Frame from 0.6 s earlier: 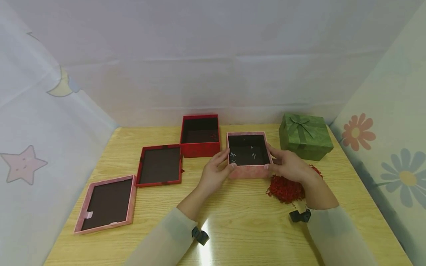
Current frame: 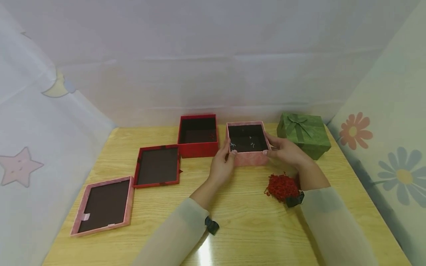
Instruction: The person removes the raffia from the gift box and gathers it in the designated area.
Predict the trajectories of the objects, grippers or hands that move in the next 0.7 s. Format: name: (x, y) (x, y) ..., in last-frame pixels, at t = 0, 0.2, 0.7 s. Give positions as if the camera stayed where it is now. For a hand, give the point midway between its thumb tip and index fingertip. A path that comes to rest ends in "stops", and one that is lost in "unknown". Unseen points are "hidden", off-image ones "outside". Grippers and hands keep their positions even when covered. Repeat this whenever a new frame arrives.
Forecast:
pink gift box base: (248, 143) (247, 140) (245, 134)
left hand: (227, 144) (226, 139) (224, 133)
right hand: (258, 141) (257, 138) (254, 132)

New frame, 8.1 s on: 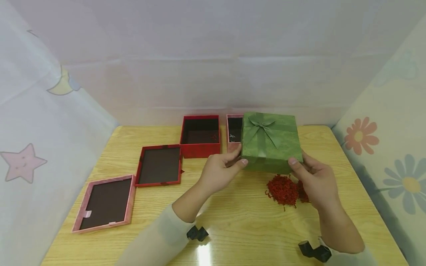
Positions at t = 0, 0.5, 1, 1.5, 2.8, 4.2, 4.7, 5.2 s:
green gift box base: (270, 166) (251, 172) (234, 185) (225, 195) (231, 193) stops
green lid with bow: (270, 138) (251, 147) (234, 159) (226, 171) (233, 170) (233, 161) stops
left hand: (240, 154) (221, 163) (204, 179) (198, 190) (206, 188) (204, 181) (200, 179) (196, 179)
right hand: (287, 155) (268, 161) (251, 175) (241, 184) (247, 183) (250, 175) (252, 175) (255, 174)

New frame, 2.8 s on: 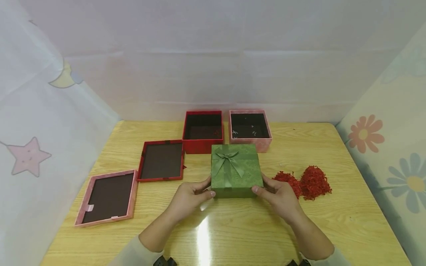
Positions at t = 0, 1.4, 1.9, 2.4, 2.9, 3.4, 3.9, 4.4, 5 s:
green gift box base: (236, 191) (236, 171) stops
green lid with bow: (236, 167) (237, 158) (236, 157) (237, 156) (228, 162) (220, 163) (209, 168) (195, 177) (177, 193)
left hand: (209, 185) (207, 178) (203, 176) (199, 176) (195, 174) (189, 178) (179, 182) (164, 195) (146, 210)
right hand: (250, 180) (253, 172) (256, 172) (259, 171) (253, 175) (242, 180) (230, 182) (216, 192) (199, 205)

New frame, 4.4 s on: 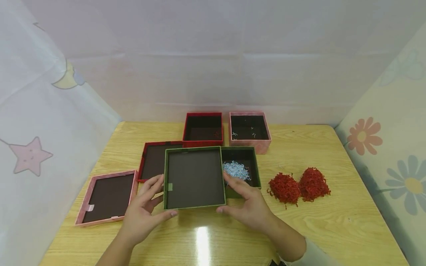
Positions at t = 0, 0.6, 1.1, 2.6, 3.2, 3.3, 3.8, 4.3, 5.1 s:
green lid with bow: (194, 177) (177, 193) (171, 203) (162, 211) stops
left hand: (164, 194) (146, 210) (142, 220) (137, 226) (131, 224) (130, 223) (136, 214) (161, 203) (191, 184)
right hand: (215, 192) (199, 205) (192, 213) (182, 219) (183, 217) (184, 216) (190, 212) (198, 204) (217, 183)

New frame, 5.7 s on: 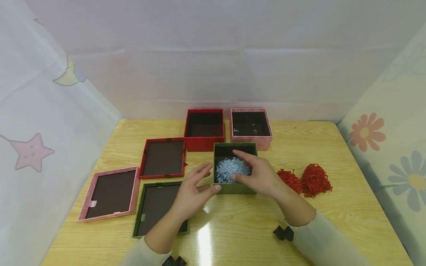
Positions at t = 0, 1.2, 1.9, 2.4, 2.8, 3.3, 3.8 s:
light blue raffia bunch: (231, 170) (224, 170) (226, 171) (231, 166) (239, 159) (254, 149) (276, 145)
right hand: (226, 164) (216, 169) (218, 170) (225, 162) (235, 154) (252, 143) (274, 138)

